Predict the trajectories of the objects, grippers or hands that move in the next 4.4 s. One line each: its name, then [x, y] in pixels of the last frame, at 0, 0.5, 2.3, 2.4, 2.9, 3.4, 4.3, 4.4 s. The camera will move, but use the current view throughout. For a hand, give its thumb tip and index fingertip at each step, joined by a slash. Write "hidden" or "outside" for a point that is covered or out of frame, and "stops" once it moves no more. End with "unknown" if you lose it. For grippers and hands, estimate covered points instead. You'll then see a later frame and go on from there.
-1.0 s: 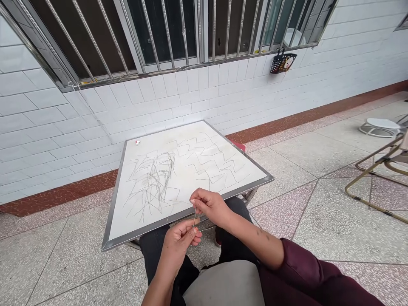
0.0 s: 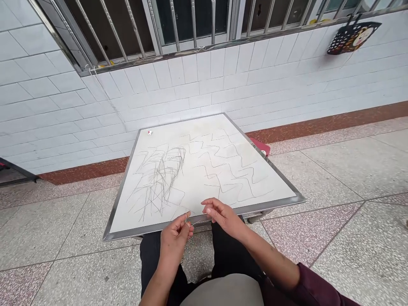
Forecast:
thin bent wire: [186, 218] [200, 212] [202, 175] [201, 174] hidden hidden hidden hidden
thin bent wire: hidden hidden [178, 208] [178, 208] [179, 207] [186, 210] [197, 209] [197, 209]
left hand: [192, 221]/[190, 214] [204, 213]/[201, 206] unknown
right hand: [206, 209]/[202, 206] [207, 215]/[205, 216] [200, 177]/[201, 176] [200, 176]/[202, 175] [184, 193]/[185, 193] [191, 194]/[191, 195] [196, 197]/[196, 195] [196, 196]/[197, 195]

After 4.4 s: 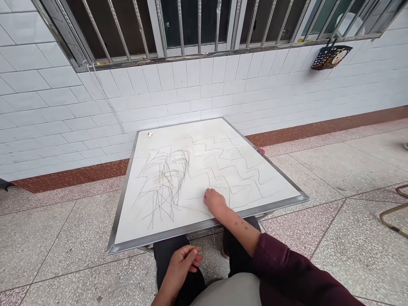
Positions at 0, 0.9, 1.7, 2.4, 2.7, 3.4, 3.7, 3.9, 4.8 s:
thin bent wire: [209, 212] [216, 223] [221, 252] [210, 247] [210, 249] [209, 250] stops
left hand: [198, 248]/[201, 250] [223, 232]/[224, 237] [212, 224]/[211, 220] [203, 235]/[198, 227] [206, 239]/[202, 230] [204, 239]/[200, 229] [205, 242]/[203, 232] [205, 241]/[205, 234] [203, 239]/[202, 229]
right hand: [207, 199]/[206, 197] [209, 200]/[208, 202] [212, 242]/[212, 249] [214, 256]/[211, 262] [213, 257]/[211, 263] [211, 258]/[211, 263] [211, 255]/[211, 264] [214, 257]/[210, 263] [212, 257]/[205, 261]

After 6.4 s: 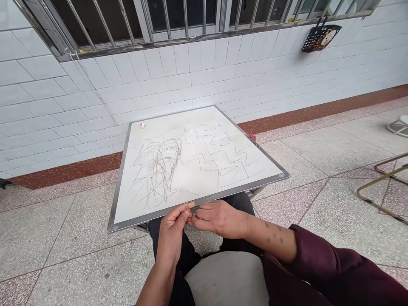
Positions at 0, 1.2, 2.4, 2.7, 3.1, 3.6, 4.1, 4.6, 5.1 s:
thin bent wire: [191, 217] [197, 214] [199, 214] [199, 215] [196, 216] [186, 211] [190, 208] [200, 204] [201, 203]
left hand: [189, 209]/[192, 206] [187, 209]/[188, 203] [204, 218]/[199, 201] [204, 219]/[201, 202] [203, 217]/[199, 203] [211, 225]/[213, 224] [190, 207]/[187, 194] [203, 201]/[197, 187] [203, 200]/[196, 186]
right hand: [199, 222]/[198, 225] [200, 207]/[199, 209] [211, 202]/[204, 206] [213, 202]/[204, 206] [219, 194]/[208, 193] [192, 207]/[187, 209] [198, 207]/[193, 209] [207, 200]/[204, 205] [205, 200]/[203, 203]

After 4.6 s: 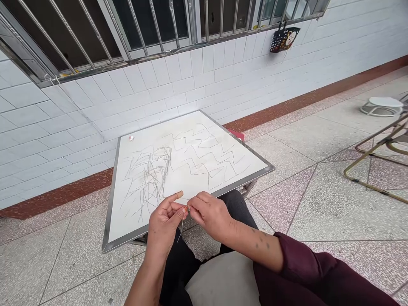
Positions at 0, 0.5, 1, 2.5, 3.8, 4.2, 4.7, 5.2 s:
thin bent wire: [187, 210] [187, 209] [186, 208] [182, 208] [181, 202] [183, 202] [186, 202] [190, 203]
left hand: [187, 207]/[182, 194] [188, 206]/[182, 193] [184, 205]/[177, 192] [183, 204]/[176, 192] [178, 198]/[172, 189] [182, 198]/[175, 188] [184, 198]/[176, 187] [173, 205]/[169, 197]
right hand: [193, 206]/[191, 211] [192, 206]/[190, 209] [191, 206]/[189, 210] [189, 207]/[187, 210] [189, 207]/[186, 199] [189, 205]/[189, 207] stops

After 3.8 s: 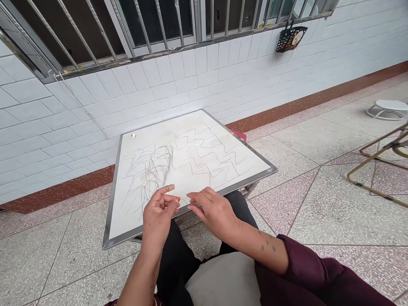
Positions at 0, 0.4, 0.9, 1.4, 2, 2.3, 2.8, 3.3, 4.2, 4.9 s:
thin bent wire: [182, 201] [184, 201] [188, 202] [191, 202] [188, 207] [187, 204] stops
left hand: [180, 197]/[173, 187] [183, 198]/[177, 187] [185, 197]/[178, 186] [174, 204]/[170, 196] [186, 203]/[180, 190] [185, 204]/[177, 190] [180, 203]/[174, 191] [185, 203]/[178, 192] stops
right hand: [190, 206]/[188, 199] [191, 205]/[191, 206] [193, 203]/[192, 207] [191, 202]/[191, 204] [191, 209]/[190, 211] [190, 208]/[188, 209] [191, 205]/[189, 209] [191, 207]/[188, 208] [194, 207]/[194, 212] [191, 205]/[190, 207]

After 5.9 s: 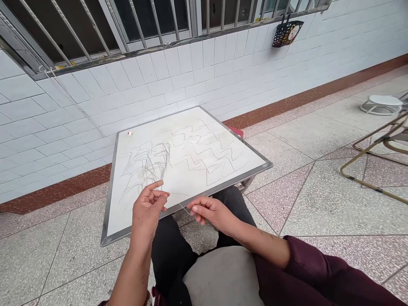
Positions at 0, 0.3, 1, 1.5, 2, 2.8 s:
thin bent wire: [180, 205] [182, 203] [181, 194] [192, 201] [188, 204] [182, 192]
left hand: [169, 192]/[163, 183] [174, 188]/[169, 178] [164, 197]/[163, 195] [190, 203]/[185, 195] [190, 205]/[175, 191] [187, 204]/[179, 193]
right hand: [193, 208]/[189, 208] [194, 206]/[189, 209] [198, 196]/[195, 195] [197, 200]/[194, 200] [189, 200]/[189, 201] [186, 195]/[185, 196]

